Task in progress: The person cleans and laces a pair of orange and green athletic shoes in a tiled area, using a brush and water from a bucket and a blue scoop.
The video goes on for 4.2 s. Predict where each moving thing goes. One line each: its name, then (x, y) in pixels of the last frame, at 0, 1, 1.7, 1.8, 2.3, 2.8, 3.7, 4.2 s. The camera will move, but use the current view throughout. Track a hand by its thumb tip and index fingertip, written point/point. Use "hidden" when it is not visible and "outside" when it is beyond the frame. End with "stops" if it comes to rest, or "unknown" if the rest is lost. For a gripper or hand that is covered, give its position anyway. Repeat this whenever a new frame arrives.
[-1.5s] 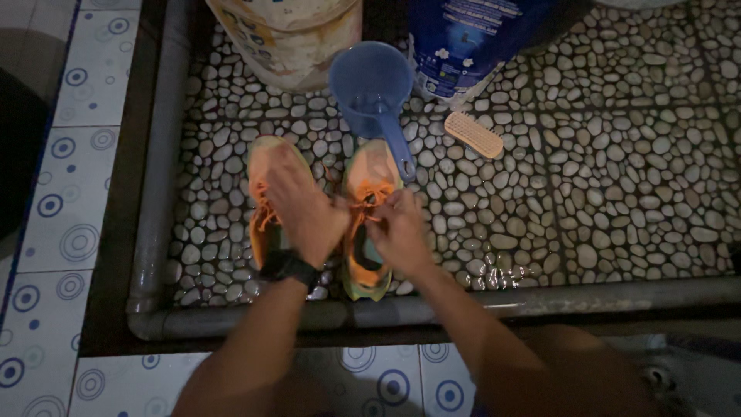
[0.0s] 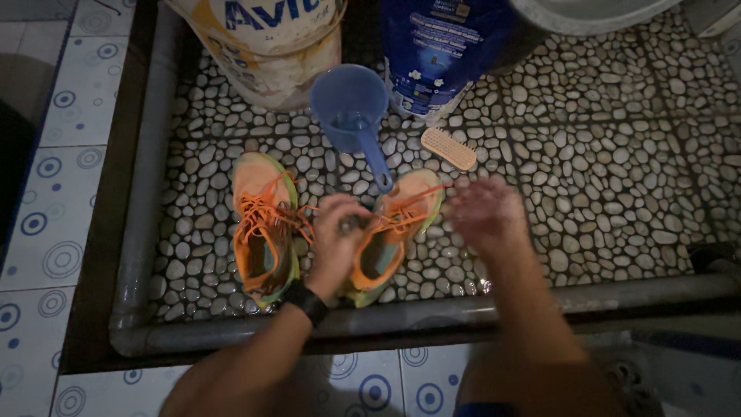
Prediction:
orange shoelace: (399, 214) (388, 226) (382, 223) (380, 221) (369, 222) (362, 223) (379, 221) (350, 220)
left hand: (357, 226)/(366, 215) (356, 224)/(363, 229) (345, 207)/(347, 216) (342, 196)/(345, 212) (311, 180)/(319, 211) (320, 183)/(318, 212) (354, 239)/(353, 234) (282, 185)/(255, 194)
right hand: (486, 181)/(476, 186) (347, 263)/(364, 258) (350, 264)/(357, 258) (350, 269)/(358, 260) (347, 266)/(359, 258) (350, 264)/(360, 262) (350, 263)/(360, 261) (353, 240)/(361, 247)

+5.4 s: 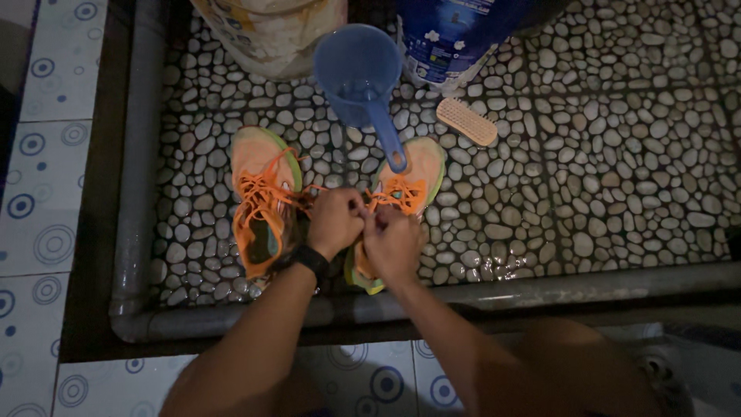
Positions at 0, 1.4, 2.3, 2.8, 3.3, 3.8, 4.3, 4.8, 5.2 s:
orange shoelace: (391, 198) (389, 195) (385, 194) (386, 196) (386, 195) (383, 195) (386, 193) (381, 194) (374, 204)
left hand: (359, 212)/(358, 210) (362, 209)/(358, 209) (374, 229)/(363, 213) (368, 217)/(367, 212) (367, 216)/(365, 216) (362, 212)/(359, 212) stops
right hand: (364, 215)/(374, 219) (374, 212)/(377, 217) (381, 207)/(378, 208) (377, 208)/(374, 210) (377, 209)/(374, 208) (378, 214)/(377, 213) (371, 213)/(370, 209) (371, 214)/(371, 206) (383, 226)/(387, 223)

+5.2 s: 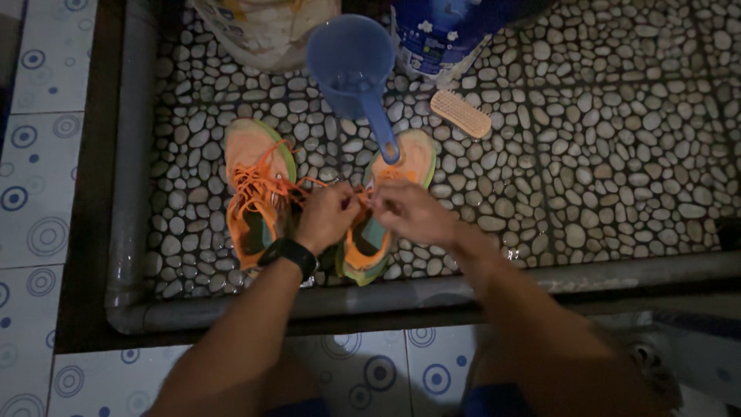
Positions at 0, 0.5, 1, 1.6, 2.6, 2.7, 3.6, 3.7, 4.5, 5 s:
orange shoelace: (370, 193) (382, 188) (392, 189) (411, 178) (395, 184) (395, 182) (383, 196) (383, 198) (385, 188) (389, 181)
left hand: (357, 201)/(352, 199) (351, 194)/(346, 194) (358, 197)/(351, 195) (364, 197)/(359, 192) (366, 206)/(365, 201) (366, 205)/(367, 198) (386, 224)/(366, 218) (384, 224)/(366, 219) (363, 203)/(361, 192) (368, 207)/(365, 195)
right hand: (380, 215)/(383, 213) (400, 202)/(398, 211) (431, 173)/(423, 194) (513, 105)/(492, 163) (373, 208)/(379, 207) (368, 213)/(375, 208) (388, 205)/(381, 199) (388, 206)/(392, 204) (391, 224)/(395, 214) (406, 212)/(384, 193)

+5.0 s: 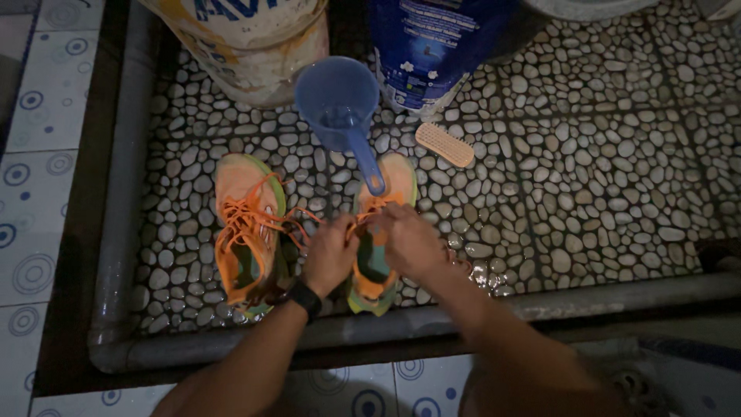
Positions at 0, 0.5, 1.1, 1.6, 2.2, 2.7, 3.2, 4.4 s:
orange and green athletic shoe: (379, 233) (377, 231) (374, 232) (376, 235) (372, 242) (375, 240) (350, 230) (369, 231)
orange shoelace: (375, 210) (376, 205) (371, 210) (376, 213) (379, 221) (386, 223) (380, 226) (366, 210)
left hand: (355, 235)/(353, 223) (358, 232)/(354, 225) (353, 220)/(344, 222) (350, 225)/(341, 223) (350, 220)/(340, 219) (355, 220)/(347, 220) (327, 205)/(324, 202) (344, 224)/(338, 220)
right hand: (393, 239)/(371, 221) (368, 228)/(369, 223) (385, 275)/(376, 255) (354, 248)/(365, 249) (416, 247)/(424, 258) (427, 264)/(431, 279) (450, 281)/(449, 290) (358, 226)/(356, 239)

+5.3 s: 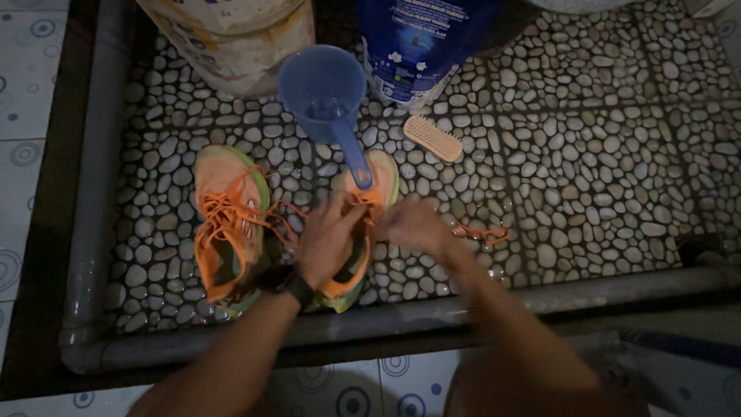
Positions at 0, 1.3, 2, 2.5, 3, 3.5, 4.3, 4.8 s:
orange shoelace: (366, 205) (334, 204) (342, 204) (321, 205) (303, 208) (302, 207) (343, 206) (313, 213)
left hand: (349, 231)/(365, 207) (267, 194)/(260, 187) (308, 200)/(311, 198) (227, 184)/(228, 178) (359, 212)/(357, 211) (355, 220)/(350, 222) (353, 236)/(344, 239) (226, 186)/(224, 182)
right hand: (388, 221)/(391, 220) (366, 222)/(376, 226) (367, 217)/(375, 223) (366, 218)/(375, 214) (364, 216)/(371, 223) (360, 216)/(371, 226) (363, 226)/(371, 229) (372, 221)/(366, 197)

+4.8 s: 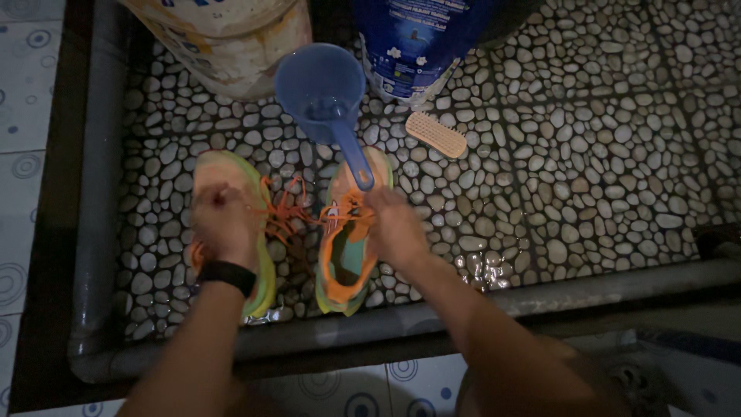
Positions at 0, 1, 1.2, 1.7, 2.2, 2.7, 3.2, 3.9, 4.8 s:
orange and green athletic shoe: (352, 231) (366, 237) (368, 236) (356, 236) (360, 236) (354, 235) (362, 238) (355, 235) (353, 231)
orange shoelace: (318, 214) (368, 210) (359, 206) (384, 209) (355, 206) (372, 212) (350, 203) (358, 204) (373, 206)
left hand: (231, 190)/(230, 186) (353, 217)/(353, 214) (353, 217)/(353, 212) (332, 212)/(330, 211) (349, 220)/(347, 212) (340, 215)/(332, 215) (347, 224)/(348, 211) (338, 208)/(329, 206) (353, 219)/(360, 212)
right hand: (378, 221)/(371, 198) (398, 214)/(400, 208) (366, 226)/(370, 221) (465, 191)/(457, 188) (356, 220)/(363, 213) (416, 218)/(423, 212) (358, 221)/(360, 214) (385, 217)/(395, 214) (361, 220)/(376, 226)

